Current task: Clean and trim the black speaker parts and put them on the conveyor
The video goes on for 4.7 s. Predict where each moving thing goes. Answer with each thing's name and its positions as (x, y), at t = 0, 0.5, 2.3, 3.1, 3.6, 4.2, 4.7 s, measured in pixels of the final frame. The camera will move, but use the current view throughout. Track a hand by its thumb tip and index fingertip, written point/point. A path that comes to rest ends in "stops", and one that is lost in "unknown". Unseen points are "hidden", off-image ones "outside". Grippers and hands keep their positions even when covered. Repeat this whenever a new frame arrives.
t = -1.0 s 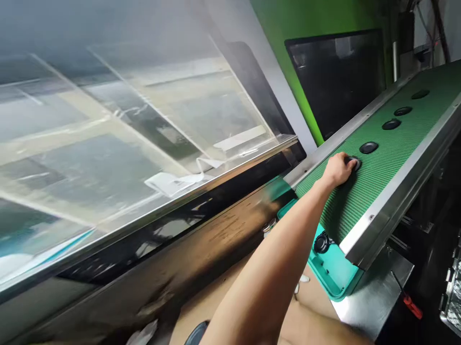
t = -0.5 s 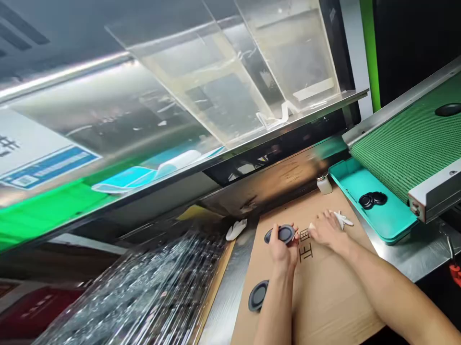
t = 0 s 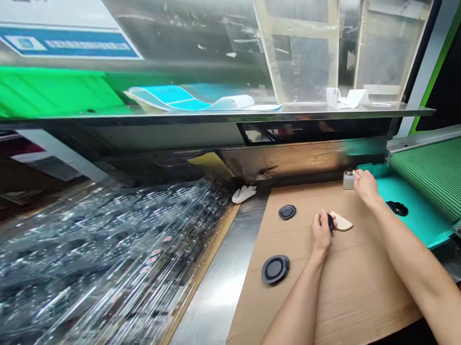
round black speaker part: (330, 223) (320, 220) hidden (313, 217) (317, 221) (317, 219) (313, 214)
cream wiping pad: (341, 222) (341, 222) hidden (316, 220) (322, 217) (336, 209) (332, 213)
left hand: (323, 210)/(328, 214) (310, 211)/(321, 208) unknown
right hand: (357, 178)/(355, 176) (351, 170)/(349, 168) (337, 214)/(337, 215) (320, 228)/(317, 222) (321, 229)/(317, 224) (335, 217)/(335, 213) (326, 230)/(328, 225)

